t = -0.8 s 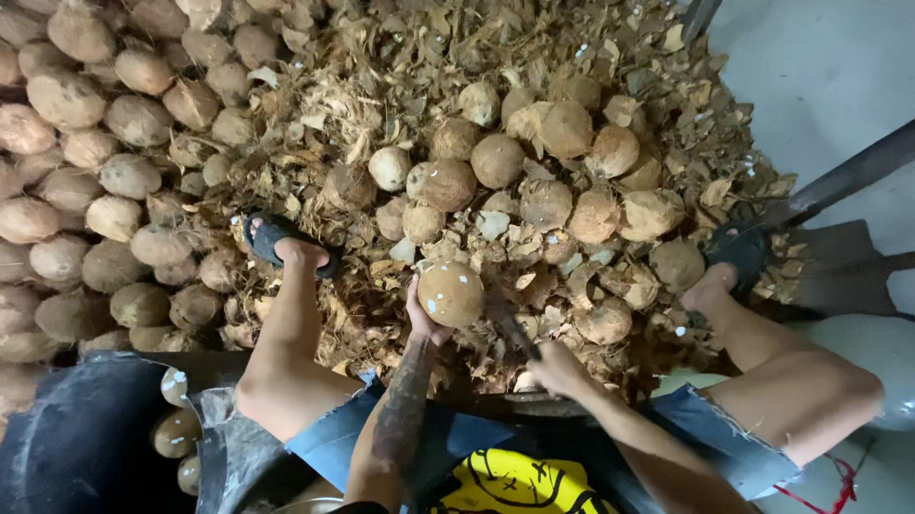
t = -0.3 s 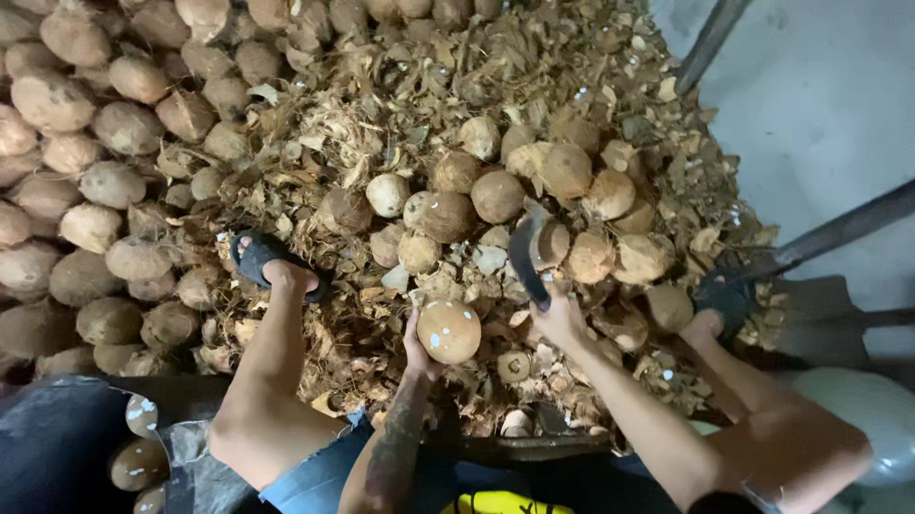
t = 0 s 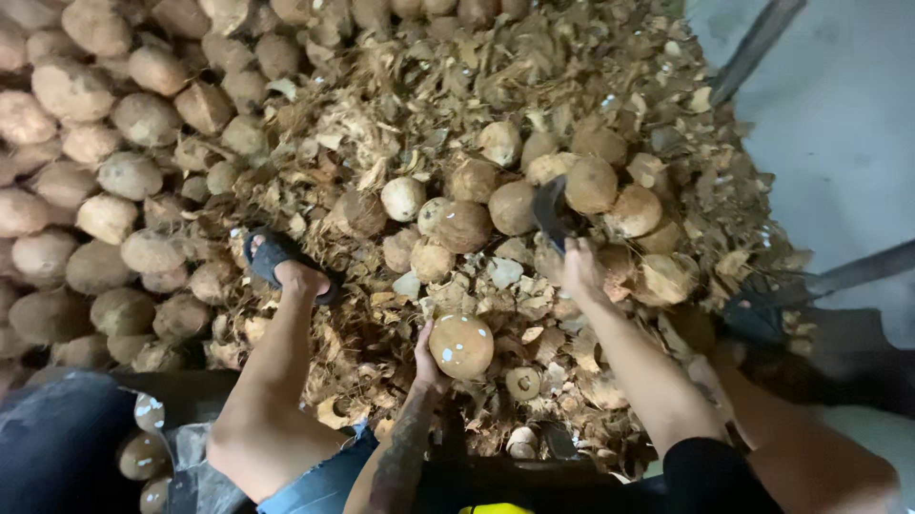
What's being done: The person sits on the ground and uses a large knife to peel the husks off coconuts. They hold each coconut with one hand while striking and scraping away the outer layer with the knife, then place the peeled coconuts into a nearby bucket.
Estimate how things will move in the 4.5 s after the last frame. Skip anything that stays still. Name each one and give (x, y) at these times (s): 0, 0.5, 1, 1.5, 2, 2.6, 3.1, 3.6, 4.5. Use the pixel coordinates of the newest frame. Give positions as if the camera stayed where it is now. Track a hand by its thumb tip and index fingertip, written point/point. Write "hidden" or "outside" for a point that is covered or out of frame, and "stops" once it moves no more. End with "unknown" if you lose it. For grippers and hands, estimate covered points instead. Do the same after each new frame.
smooth peeled coconut with white spots: (462, 346) (404, 314) (80, 468) (148, 493) (193, 463) (162, 479) hidden hidden hidden
large curved knife: (550, 214) (559, 234) (559, 234) (559, 234) (559, 234) (559, 234) (559, 234) (571, 233) (580, 308)
hairy brown coconut: (357, 213) (357, 213) (357, 213) (357, 213) (357, 213) (357, 213) (357, 213) (366, 214) (405, 273)
left hand: (429, 314)/(457, 316) (365, 303)/(394, 291) (41, 474)/(78, 443) (131, 474)/(139, 496) (203, 432)/(181, 458) (123, 453)/(122, 459) (193, 233)/(189, 241) (369, 195)/(339, 202) (373, 260)/(400, 254)
right hand: (549, 268)/(562, 247) (407, 313)/(416, 277) (77, 470)/(76, 409) (190, 408)/(185, 411) (192, 407)/(186, 410) (209, 366)/(198, 371) (481, 225)/(476, 215) (592, 291)/(608, 273) (555, 350)/(562, 334)

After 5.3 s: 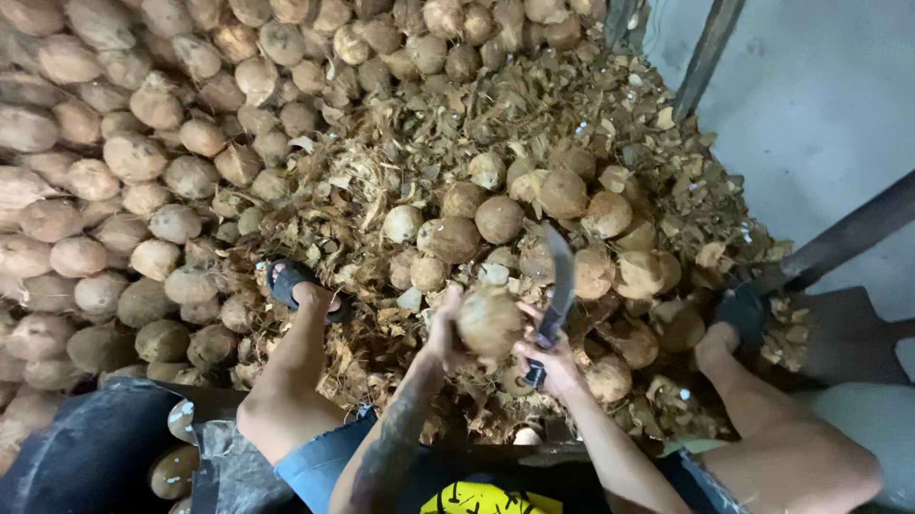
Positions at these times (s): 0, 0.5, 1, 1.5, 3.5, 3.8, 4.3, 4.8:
large curved knife: (558, 297) (605, 310) (505, 349) (494, 375) (477, 376) (493, 369) (513, 379) (510, 413)
hairy brown coconut: (488, 321) (451, 331) (448, 333) (449, 348) (440, 344) (452, 345) (447, 340) (441, 334)
left hand: (461, 290)/(482, 299) (419, 315)/(445, 310) (421, 323)/(446, 317) (426, 322)/(448, 322) (422, 330)/(441, 327) (423, 323)/(450, 326) (413, 321)/(441, 319) (416, 317)/(442, 318)
right hand: (511, 349)/(519, 311) (532, 379)/(533, 380) (514, 429)/(521, 449) (508, 440)/(524, 467) (492, 433)/(509, 446) (496, 451)/(509, 467) (510, 426)/(517, 438) (508, 426)/(517, 444)

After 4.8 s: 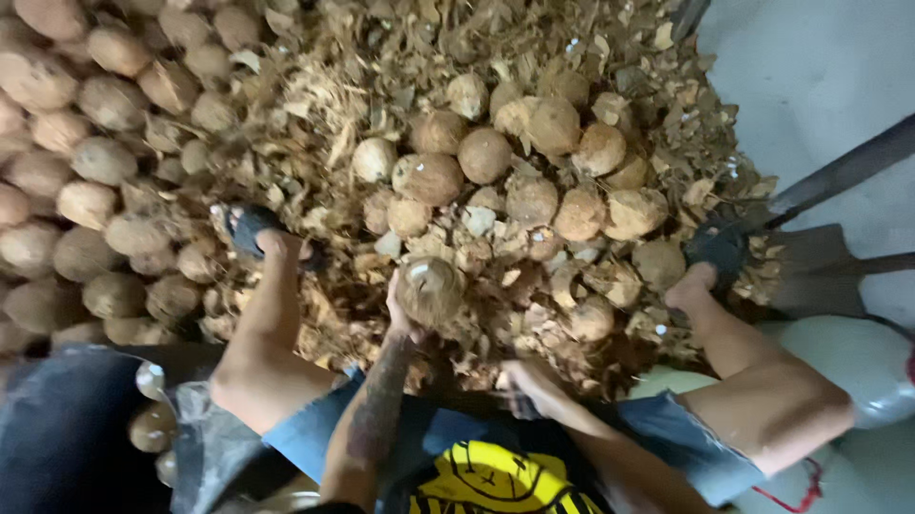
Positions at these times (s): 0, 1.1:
large curved knife: (506, 366) (485, 337)

